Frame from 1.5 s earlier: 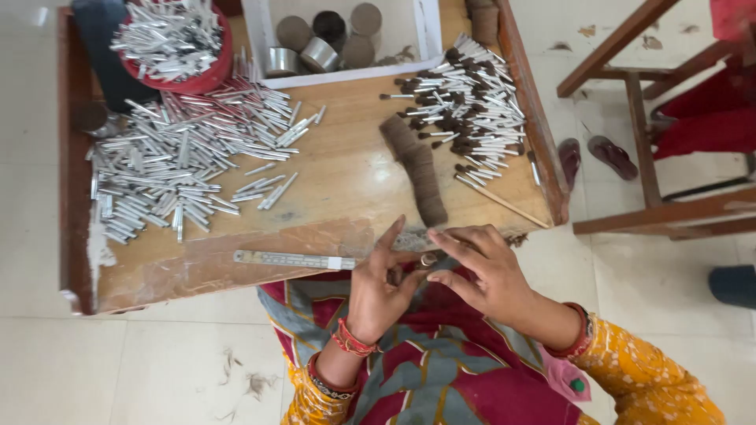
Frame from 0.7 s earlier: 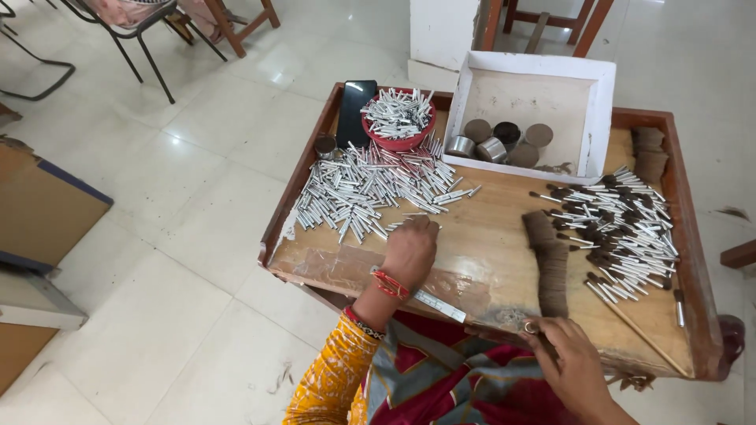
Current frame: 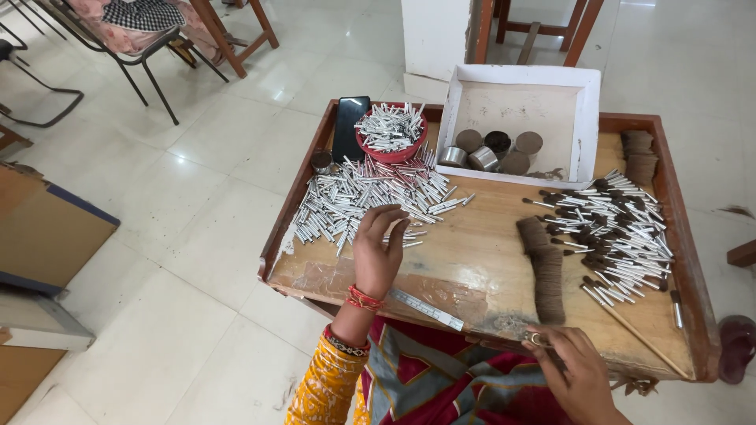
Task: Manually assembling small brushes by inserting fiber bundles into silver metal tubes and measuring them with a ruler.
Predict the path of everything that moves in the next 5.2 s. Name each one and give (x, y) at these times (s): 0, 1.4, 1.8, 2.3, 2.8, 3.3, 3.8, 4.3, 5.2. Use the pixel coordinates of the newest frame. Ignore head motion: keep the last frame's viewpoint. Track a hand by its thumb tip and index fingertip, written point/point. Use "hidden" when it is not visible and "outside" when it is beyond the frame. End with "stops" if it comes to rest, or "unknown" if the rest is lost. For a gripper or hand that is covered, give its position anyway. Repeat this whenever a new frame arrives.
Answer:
small brown fiber bundle: hidden (533, 330) (532, 331) (529, 328) (525, 325) (534, 360) (530, 373) (534, 378) hidden
left hand: (403, 221)/(402, 214) (532, 341)/(523, 322) (535, 339)/(524, 320) (524, 336)/(521, 321) (523, 337)/(520, 325) (515, 354)/(532, 363) (522, 376)/(527, 377) (521, 376)/(521, 377) (410, 237)/(409, 234)
right hand: (532, 347)/(532, 327) (538, 348)/(532, 323) (540, 350)/(532, 324) (535, 348)/(532, 316) (530, 333)/(527, 321) (546, 365)/(539, 355) (546, 378)/(538, 365) (535, 392)/(530, 361) (564, 383)/(553, 363)

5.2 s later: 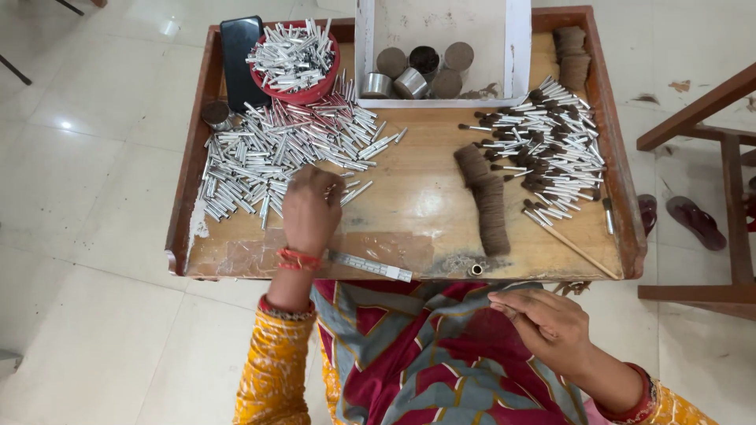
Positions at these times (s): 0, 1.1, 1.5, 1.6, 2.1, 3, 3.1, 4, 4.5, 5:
silver metal tube: hidden (466, 292) (472, 302) (474, 302) (474, 307) (464, 293) (465, 292) (460, 290) (466, 296) (468, 290)
left hand: (340, 187)/(338, 185) (457, 283)/(456, 279) (461, 291)/(461, 290) (462, 292)/(462, 291) (465, 296)/(466, 293) (450, 287)/(450, 283) stops
right hand: (507, 308)/(496, 291) (498, 302)/(490, 289) (492, 308)/(491, 294) (494, 308)/(491, 294) (492, 310)/(493, 298) (478, 302)/(470, 279) (479, 303)/(471, 279) (480, 303)/(473, 278) (483, 307)/(475, 284) (474, 315)/(485, 277)

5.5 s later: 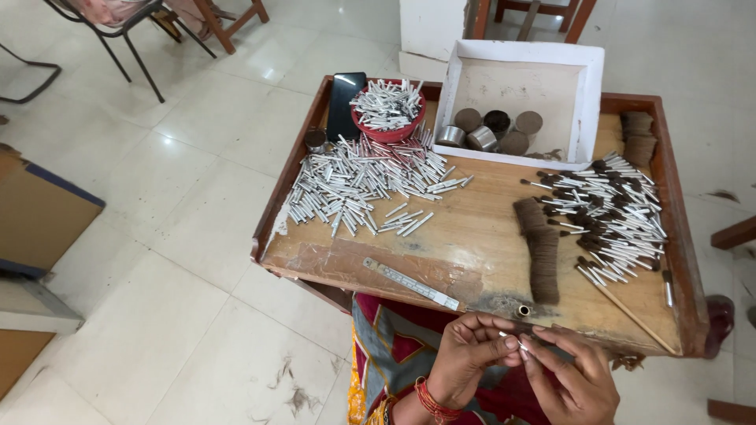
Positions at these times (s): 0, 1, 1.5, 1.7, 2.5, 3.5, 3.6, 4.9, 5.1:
silver metal tube: (514, 341) (504, 317) (508, 324) (577, 303) (521, 331) (501, 334) (496, 330) (469, 310) (550, 277)
left hand: (510, 338)/(511, 327) (484, 307)/(484, 300) (497, 320)/(492, 312) (489, 315)/(487, 304) (516, 349)/(514, 337) (488, 353)/(503, 344) (479, 364)/(490, 343) (437, 311)/(437, 290) (456, 303)/(453, 285)
right hand: (526, 351)/(528, 335) (559, 363)/(540, 336) (553, 365)/(536, 336) (601, 327)/(596, 308) (527, 327)/(526, 323) (507, 346)/(507, 343) (502, 341)/(502, 332) (477, 324)/(471, 308) (560, 294)/(558, 275)

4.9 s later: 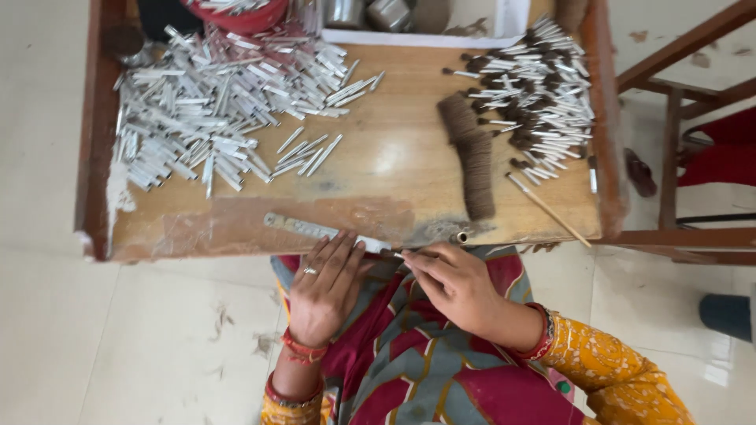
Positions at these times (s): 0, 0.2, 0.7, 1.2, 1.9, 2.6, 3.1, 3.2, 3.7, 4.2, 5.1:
silver metal tube: (403, 255) (487, 201) hidden hidden hidden hidden hidden hidden hidden hidden hidden
small brown fiber bundle: hidden hidden hidden hidden (478, 213) (432, 231) (481, 273) (481, 277) (474, 283) (471, 244) (469, 246)
left hand: (367, 263)/(362, 242) (387, 253)/(382, 235) (476, 206)/(482, 196) (480, 211)/(484, 193) (476, 220)/(474, 201) (427, 237)/(418, 228) (473, 281)/(475, 270) (470, 279)/(473, 273) (469, 283)/(471, 284) (456, 248)/(457, 229) (453, 256)/(454, 228)
right hand: (412, 268)/(405, 254) (497, 217)/(496, 199) (511, 244)/(491, 229) (504, 241)/(496, 224) (491, 242)/(490, 236) (496, 260)/(486, 236) (497, 289)/(496, 271) (493, 290)/(494, 275) (488, 291)/(484, 278) (486, 252)/(481, 243) (474, 268)/(479, 235)

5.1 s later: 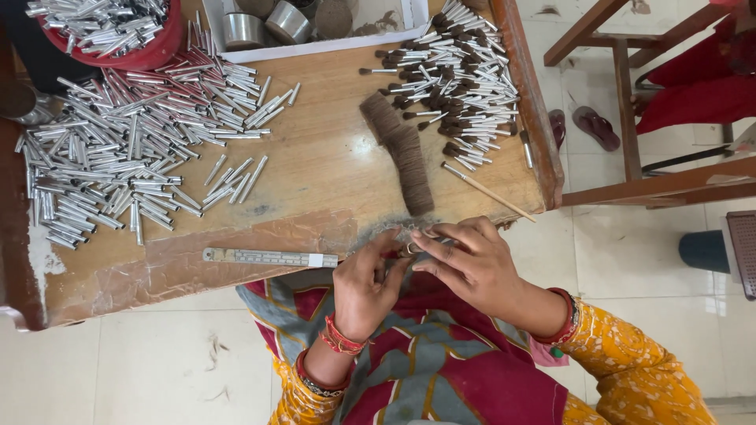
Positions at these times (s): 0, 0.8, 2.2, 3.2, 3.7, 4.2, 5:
small brown fiber bundle: (412, 247) (415, 254) (420, 239) (407, 237) (408, 239) (406, 237) (422, 276)
left hand: (402, 258)/(396, 231) (404, 266)/(389, 228) (259, 198)/(255, 193) (410, 251)/(396, 236) (404, 248)/(398, 236) (401, 249)/(396, 235) (407, 278)/(421, 278)
right hand: (421, 268)/(416, 236) (420, 268)/(417, 245) (417, 252)/(409, 233) (421, 252)/(404, 227) (420, 253)/(407, 227) (413, 244)/(403, 227) (437, 276)/(428, 266)

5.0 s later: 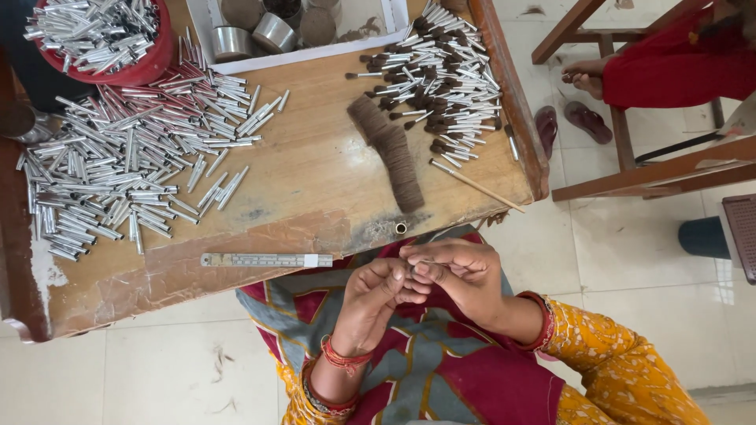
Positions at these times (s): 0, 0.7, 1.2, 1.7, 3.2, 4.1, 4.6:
small brown fiber bundle: (412, 268) (409, 277) (405, 281) hidden (402, 280) hidden hidden
left hand: (398, 271)/(412, 270) (395, 277)/(399, 276) (403, 282)/(406, 279) (231, 200)/(229, 195) (381, 274)/(379, 269) (376, 272)/(371, 269) (378, 278)/(374, 271)
right hand: (427, 267)/(418, 258) (429, 279)/(418, 260) (423, 291)/(411, 279) (430, 272)/(418, 260) (422, 277)/(412, 267) (410, 283)/(396, 268) (408, 288)/(393, 269)

